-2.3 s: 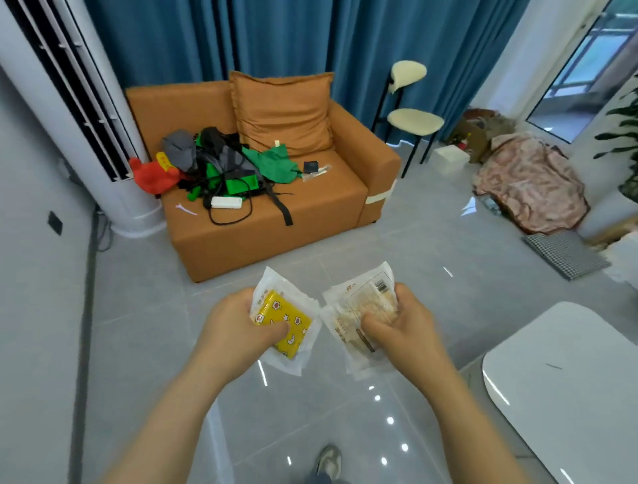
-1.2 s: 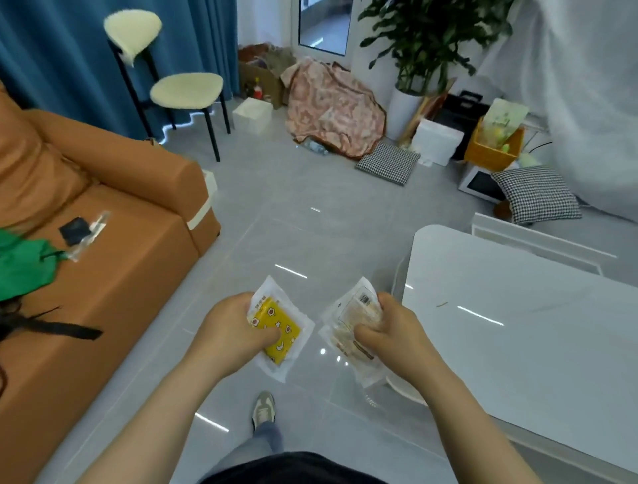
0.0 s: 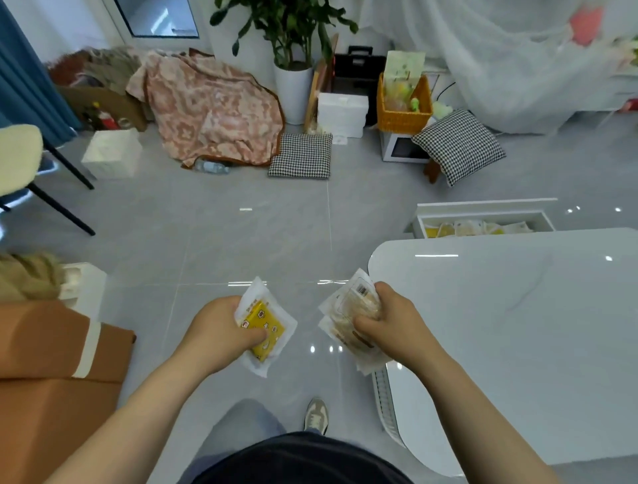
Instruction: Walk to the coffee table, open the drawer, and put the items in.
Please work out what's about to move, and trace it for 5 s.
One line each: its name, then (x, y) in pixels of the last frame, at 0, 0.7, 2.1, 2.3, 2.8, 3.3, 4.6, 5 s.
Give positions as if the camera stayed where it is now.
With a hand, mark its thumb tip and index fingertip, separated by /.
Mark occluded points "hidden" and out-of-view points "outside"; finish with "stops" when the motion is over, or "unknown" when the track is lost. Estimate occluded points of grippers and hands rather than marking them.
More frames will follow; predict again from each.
yellow packets with white edges: (264, 327) (289, 206) (401, 115) (408, 104) (433, 107) (487, 108) (548, 150) (550, 179)
beige-backed packets: (354, 320) (340, 192) (435, 112) (438, 99) (461, 97) (510, 101) (547, 127) (554, 145)
left hand: (262, 332)/(254, 328) (282, 175)/(280, 171) (413, 73)/(414, 71) (419, 61)/(421, 58) (447, 63)/(449, 60) (508, 64)/(508, 62) (580, 113)/(586, 111) (583, 149)/(585, 150)
right hand: (361, 320)/(367, 311) (344, 189)/(353, 187) (440, 103)/(448, 106) (442, 89)/(450, 95) (467, 89)/(476, 94) (516, 96)/(523, 102) (552, 129)/(547, 135) (557, 149)/(555, 154)

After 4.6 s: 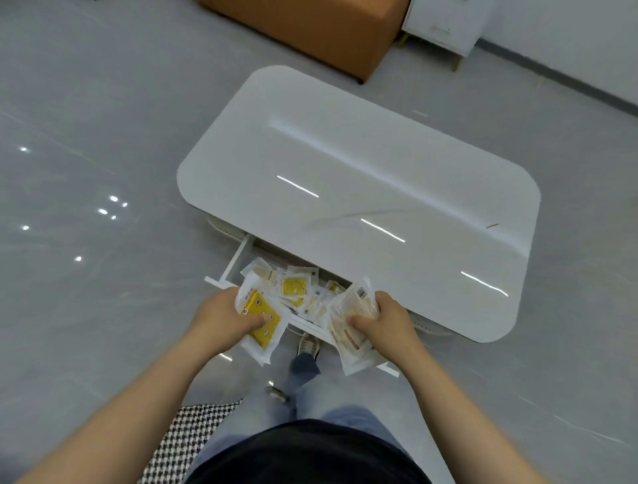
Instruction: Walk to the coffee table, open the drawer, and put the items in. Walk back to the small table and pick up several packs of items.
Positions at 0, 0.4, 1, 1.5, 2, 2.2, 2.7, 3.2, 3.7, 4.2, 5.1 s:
yellow packets with white edges: (261, 317) (259, 287) (262, 262) (249, 262) (249, 262) hidden hidden hidden hidden hidden hidden
beige-backed packets: (354, 325) (347, 294) (322, 285) (299, 275) (275, 262) (273, 254) hidden hidden hidden hidden hidden
left hand: (265, 316)/(259, 312) (265, 274)/(258, 272) (268, 255)/(260, 251) (244, 260)/(245, 251) (227, 256)/(228, 247) (225, 249)/(225, 242) (238, 223)/(246, 212) (390, 202)/(407, 181) outside unknown
right hand: (351, 315)/(364, 311) (345, 286)/(355, 282) (323, 280)/(331, 275) (301, 272)/(308, 269) (281, 267)/(289, 262) (283, 267)/(286, 260) (290, 247)/(296, 239) (442, 251)/(455, 226) outside unknown

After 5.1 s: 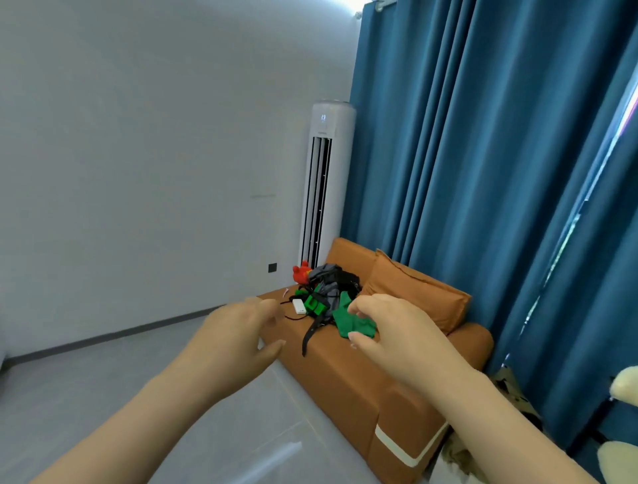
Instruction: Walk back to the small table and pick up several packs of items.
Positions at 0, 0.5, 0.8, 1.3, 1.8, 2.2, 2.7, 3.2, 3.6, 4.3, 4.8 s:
left hand: (292, 331)/(288, 310) (271, 268)/(267, 256) (239, 232)/(237, 221) (190, 217)/(186, 209) (142, 215)/(137, 209) (77, 216)/(70, 212) (9, 218)/(2, 216) outside outside outside outside
right hand: (347, 329)/(344, 309) (305, 263)/(301, 255) (270, 229)/(265, 220) (220, 215)/(216, 209) (166, 207)/(160, 202) (106, 206)/(99, 202) (48, 209)/(41, 206) (15, 212)/(7, 211) outside outside outside

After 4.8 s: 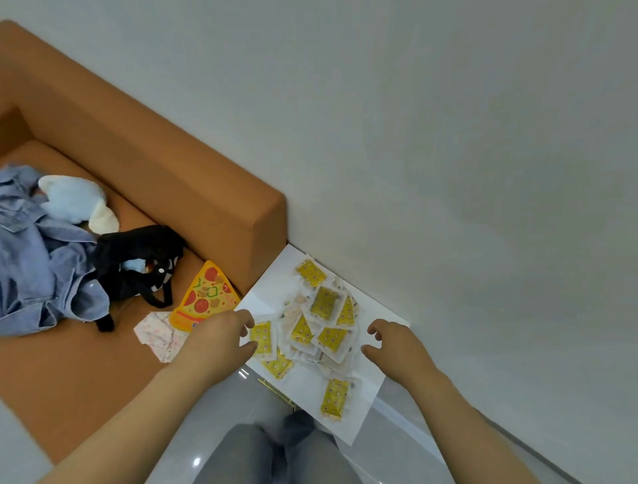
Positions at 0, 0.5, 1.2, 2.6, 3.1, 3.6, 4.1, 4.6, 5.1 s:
fanned bunch of yellow packets: (261, 338) (261, 338) (265, 338) (316, 322) (321, 317) (303, 314) (293, 289) (340, 235) outside
neat stack of yellow packets: (324, 302) (324, 302) (325, 303) (359, 335) (351, 338) (350, 333) (362, 317) (458, 313) hidden
left hand: (257, 337)/(255, 321) (252, 324)/(249, 307) (264, 345)/(265, 310) (323, 317)/(308, 312) (328, 312)/(308, 298) (305, 307)/(301, 300) (294, 282)/(295, 271) (343, 229)/(352, 214) outside
right hand: (363, 342)/(369, 326) (333, 309)/(350, 301) (318, 304)/(349, 296) (356, 343)/(366, 336) (349, 345)/(358, 337) (345, 342)/(356, 336) (356, 331)/(367, 321) (435, 331)/(466, 319) unknown

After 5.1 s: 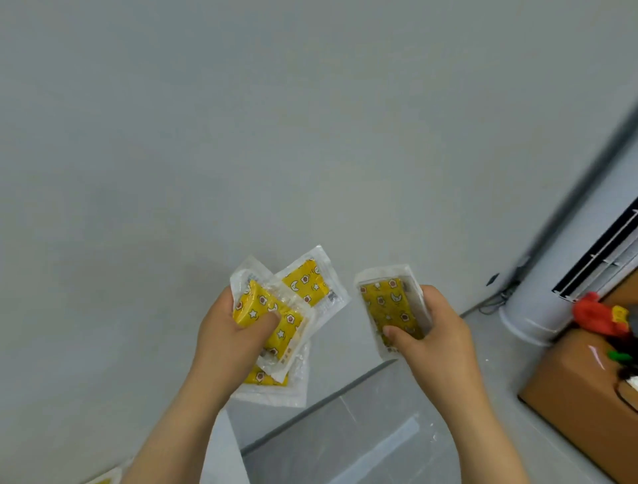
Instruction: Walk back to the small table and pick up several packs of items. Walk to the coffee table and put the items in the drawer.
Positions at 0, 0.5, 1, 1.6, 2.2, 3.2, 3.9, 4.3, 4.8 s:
fanned bunch of yellow packets: (278, 322) (542, 330) outside outside outside hidden hidden hidden hidden
neat stack of yellow packets: (392, 309) outside outside outside hidden hidden hidden hidden hidden
left hand: (275, 311)/(270, 293) (539, 319)/(543, 304) outside outside outside unknown
right hand: (385, 332)/(395, 308) outside outside outside unknown

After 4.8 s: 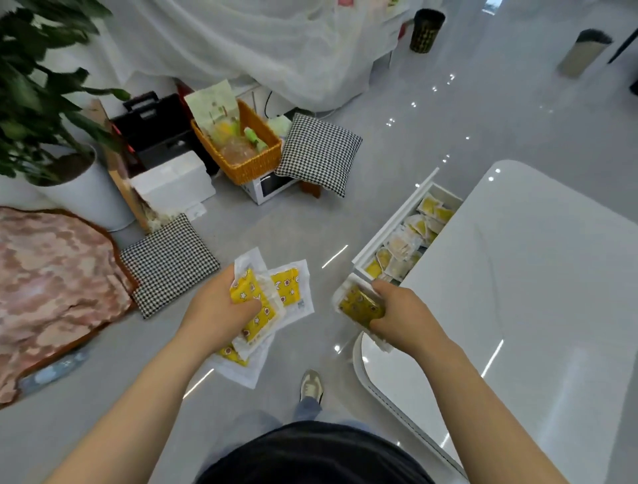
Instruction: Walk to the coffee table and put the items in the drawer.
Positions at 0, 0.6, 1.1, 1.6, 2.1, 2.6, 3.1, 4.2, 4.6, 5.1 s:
fanned bunch of yellow packets: (259, 307) (278, 169) (325, 128) (404, 114) (443, 136) (450, 150) (425, 184) (423, 220) (423, 220) hidden
neat stack of yellow packets: (361, 307) (359, 235) (380, 211) (433, 206) (432, 215) (412, 210) (385, 224) (387, 249) (400, 247) (393, 248)
left hand: (255, 302)/(257, 289) (279, 171)/(284, 157) (326, 130)/(333, 125) (406, 117)/(413, 114) (447, 139)/(458, 144) (454, 156)/(462, 161) (429, 185)/(437, 195) (413, 213)/(422, 221) (419, 202)/(428, 211) (428, 177)/(439, 191)
right hand: (373, 317)/(368, 299) (352, 218)/(359, 211) (375, 187)/(384, 182) (439, 180)/(444, 183) (445, 193)/(450, 192) (426, 185)/(430, 185) (397, 205)/(401, 210) (393, 240)/(400, 242) (399, 235)/(408, 241) (389, 204)/(399, 216)

